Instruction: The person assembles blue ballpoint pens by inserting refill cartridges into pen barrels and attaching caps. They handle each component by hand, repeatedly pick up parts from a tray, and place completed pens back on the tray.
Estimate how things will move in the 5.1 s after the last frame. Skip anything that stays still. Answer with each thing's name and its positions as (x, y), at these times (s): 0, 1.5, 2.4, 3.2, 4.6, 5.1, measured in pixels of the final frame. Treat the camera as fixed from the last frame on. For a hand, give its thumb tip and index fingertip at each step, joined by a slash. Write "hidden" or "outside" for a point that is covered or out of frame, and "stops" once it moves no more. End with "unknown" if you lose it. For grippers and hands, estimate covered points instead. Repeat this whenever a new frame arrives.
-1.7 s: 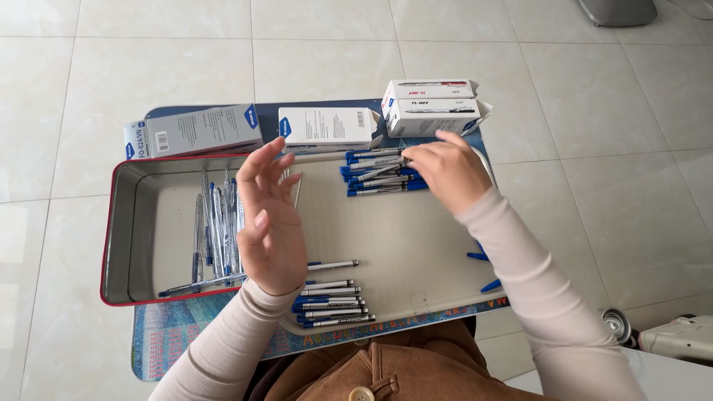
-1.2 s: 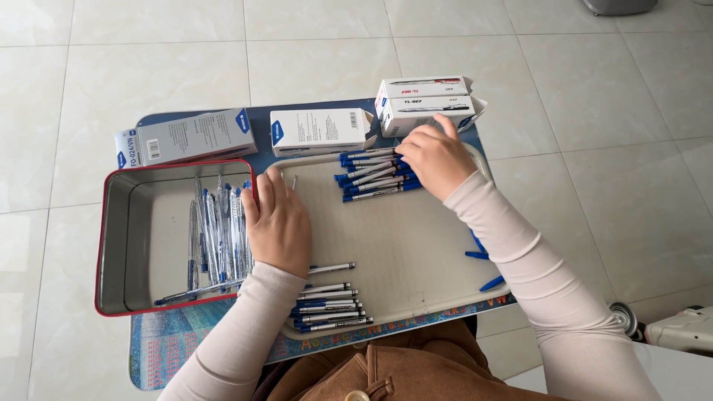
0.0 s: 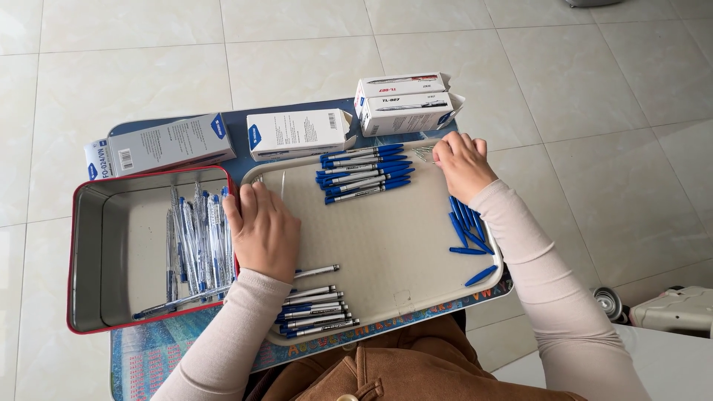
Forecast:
thin white pen refill: hidden (369, 227) (366, 245) (362, 224) (335, 201) (340, 204)
blue pen grip cap: (481, 275) (481, 275) (481, 275) (478, 277) (386, 180) (375, 196)
left hand: (274, 214)/(271, 208) (352, 245)/(349, 254) (367, 250)/(362, 239) (358, 234)/(357, 233) (326, 208)/(327, 208) (324, 208)/(327, 208)
right hand: (441, 163)/(441, 164) (380, 211)/(378, 203) (374, 212)/(378, 203) (485, 280)/(476, 272) (382, 184)/(384, 174) (368, 204)/(369, 189)

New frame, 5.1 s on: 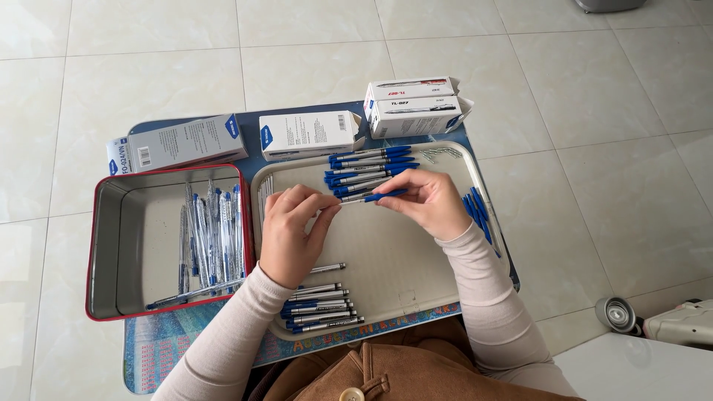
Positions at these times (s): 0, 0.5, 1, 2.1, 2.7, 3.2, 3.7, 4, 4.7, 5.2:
thin white pen refill: (350, 200) (360, 197) (373, 178) hidden hidden hidden hidden hidden hidden hidden
blue pen grip cap: (384, 195) (379, 197) (395, 180) (370, 200) (370, 200) (370, 206) (372, 204) (373, 204) (375, 207) (361, 220)
white pen barrel with blue clip: (320, 268) (320, 268) (335, 263) (344, 203) (346, 202) (349, 207) (349, 206) (350, 207) (352, 210) (322, 207)
left hand: (334, 204)/(338, 204) (348, 217)/(342, 188) (332, 271)/(326, 263) (336, 205)/(343, 202) (334, 202)/(343, 199) (338, 206)/(346, 205) (339, 207)/(347, 204) (341, 210)/(348, 207) (341, 214)/(349, 213) (285, 195)/(336, 200)
right hand: (378, 202)/(379, 187) (371, 201)/(361, 194) (389, 182)/(380, 177) (366, 201)/(355, 192) (367, 204)/(357, 184) (363, 202)/(358, 200) (364, 205)/(356, 204) (361, 206)/(355, 203) (361, 212)/(357, 207) (360, 226)/(353, 217)

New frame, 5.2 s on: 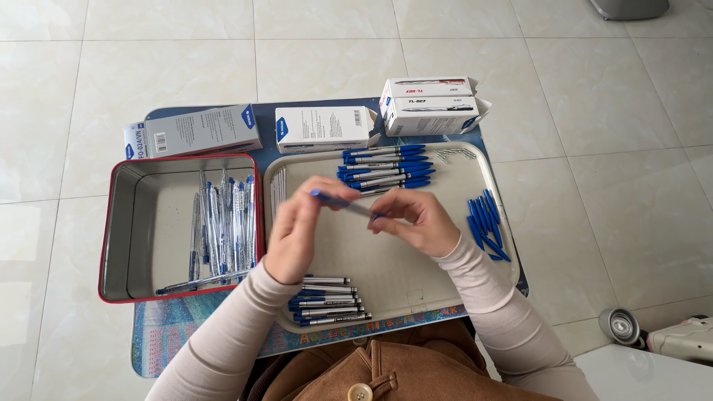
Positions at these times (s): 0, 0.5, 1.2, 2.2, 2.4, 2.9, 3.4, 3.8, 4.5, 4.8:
blue pen grip cap: (378, 217) (345, 230) (361, 223) (409, 168) (411, 168) hidden hidden hidden hidden hidden
white pen barrel with blue clip: (340, 203) (298, 217) (314, 221) (374, 171) (374, 174) (372, 172) hidden hidden hidden hidden
thin white pen refill: hidden hidden hidden hidden hidden hidden hidden hidden (372, 203) (396, 223)
left hand: (304, 188)/(353, 196) (262, 195)/(317, 231) (279, 203)/(310, 234) (325, 198)/(328, 196) (312, 199)/(316, 198) (283, 202)/(286, 199) (282, 203)/(284, 205) (280, 205)/(282, 211) (358, 229)/(354, 232) (380, 240)/(370, 255)
right hand: (373, 224)/(367, 215) (367, 227)/(357, 218) (353, 239)/(345, 218) (395, 179)/(391, 167) (402, 175)/(394, 171) (425, 160)/(424, 157) (486, 159)/(484, 158) (455, 162)/(454, 158) (450, 176)/(438, 175) (411, 200)/(402, 202)

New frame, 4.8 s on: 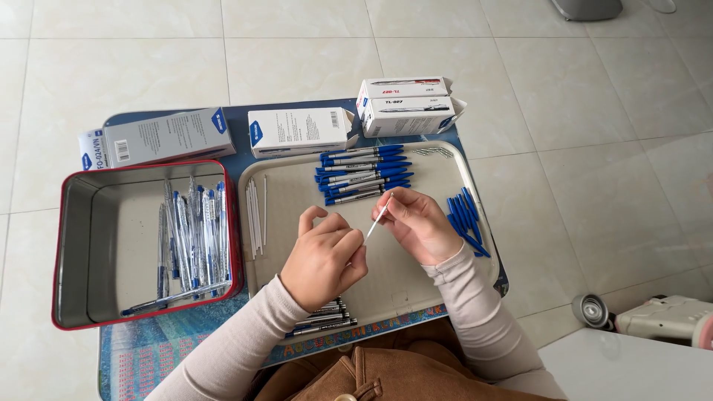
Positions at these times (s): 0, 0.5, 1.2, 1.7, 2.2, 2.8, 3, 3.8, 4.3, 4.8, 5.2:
thin white pen refill: (373, 225) (372, 226) (369, 226) (368, 221) (369, 209) (369, 216) (367, 214) (382, 207) (391, 202) (376, 210) (376, 213)
blue pen grip cap: hidden hidden hidden (458, 253) (416, 206) (411, 211) (412, 210) (402, 218) (418, 211) (412, 213) (410, 214)
white pen barrel with blue clip: hidden hidden hidden hidden hidden hidden hidden hidden (329, 289) (338, 214) (345, 219)
left hand: (358, 243)/(348, 259) (358, 244)/(346, 261) (359, 236)/(353, 250) (356, 231)/(352, 244) (349, 218)/(359, 213) (348, 222)/(360, 221) (345, 223)/(355, 221) (379, 239)/(364, 183) (329, 297)/(327, 285) (336, 218)/(342, 214) (342, 221)/(348, 218)
right hand: (388, 201)/(379, 204) (391, 196)/(381, 199) (434, 231)/(429, 225) (457, 258)/(455, 251) (411, 210)/(404, 201) (406, 213)/(398, 206) (407, 212)/(400, 205) (397, 219)/(386, 210) (413, 211)/(406, 202) (411, 212)/(402, 207) (409, 214)/(399, 207)

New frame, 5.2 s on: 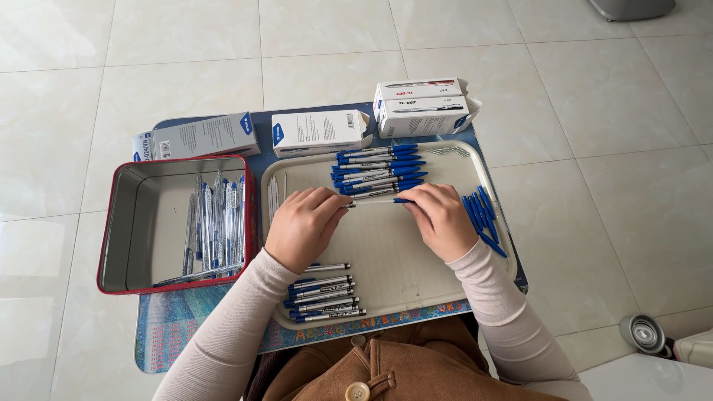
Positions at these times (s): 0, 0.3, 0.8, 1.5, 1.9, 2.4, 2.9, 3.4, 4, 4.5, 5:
blue pen grip cap: (405, 200) (395, 208) (385, 221) (385, 220) (388, 218) (390, 221) (382, 225) (356, 233) (320, 246) (360, 227) (397, 153)
white pen barrel with blue clip: (345, 206) (350, 211) (365, 222) (365, 222) (363, 219) (366, 223) (367, 225) (331, 213) (276, 206) (313, 219) (366, 156)
left hand: (343, 207)/(348, 204) (349, 211)/(352, 209) (363, 223)/(364, 223) (363, 221)/(365, 221) (360, 221)/(362, 221) (362, 224)/(363, 224) (363, 225)/(364, 226) (285, 189)/(341, 221) (251, 180)/(282, 220) (274, 196)/(297, 225) (289, 176)/(302, 176)
right hand: (408, 203)/(398, 197) (398, 209)/(389, 204) (384, 219)/(371, 205) (389, 207)/(387, 229) (377, 226)/(372, 207) (380, 220)/(373, 219) (384, 218)/(384, 235) (372, 241)/(366, 236) (372, 236)/(368, 227) (359, 242)/(344, 217) (398, 154)/(390, 148)

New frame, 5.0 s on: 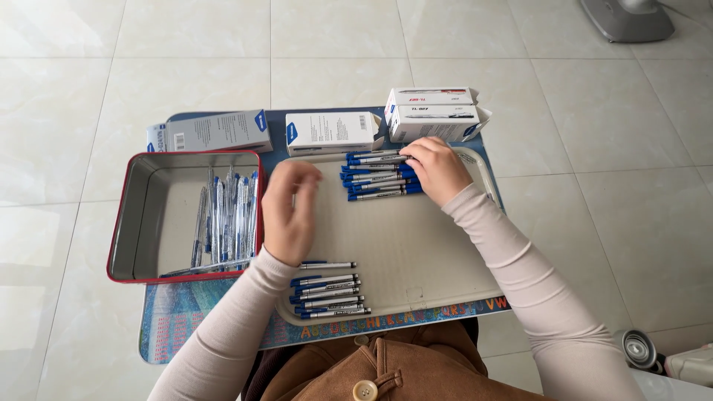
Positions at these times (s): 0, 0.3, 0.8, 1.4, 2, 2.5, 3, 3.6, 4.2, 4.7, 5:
blue pen grip cap: hidden hidden (477, 233) (477, 233) (477, 233) (477, 233) (477, 233) (477, 233) (474, 234) (472, 236) (433, 220)
left hand: (307, 175)/(320, 175) (304, 188)/(303, 187) (292, 199)/(293, 197) (301, 203)/(298, 200) (299, 208)/(297, 202) (324, 205)/(322, 199) (364, 230)/(365, 230) (363, 230)/(367, 227) (371, 222)/(370, 220) (373, 222)/(372, 224) (366, 211)/(364, 212)
right hand: (410, 159)/(402, 153) (403, 166)/(398, 161) (472, 159)/(469, 155) (442, 161)/(441, 158) (443, 165)/(436, 159) (407, 184)/(402, 182) (396, 189)/(390, 188) (390, 195)/(385, 194) (457, 213)/(458, 199) (471, 241)/(478, 237) (432, 224)/(430, 216)

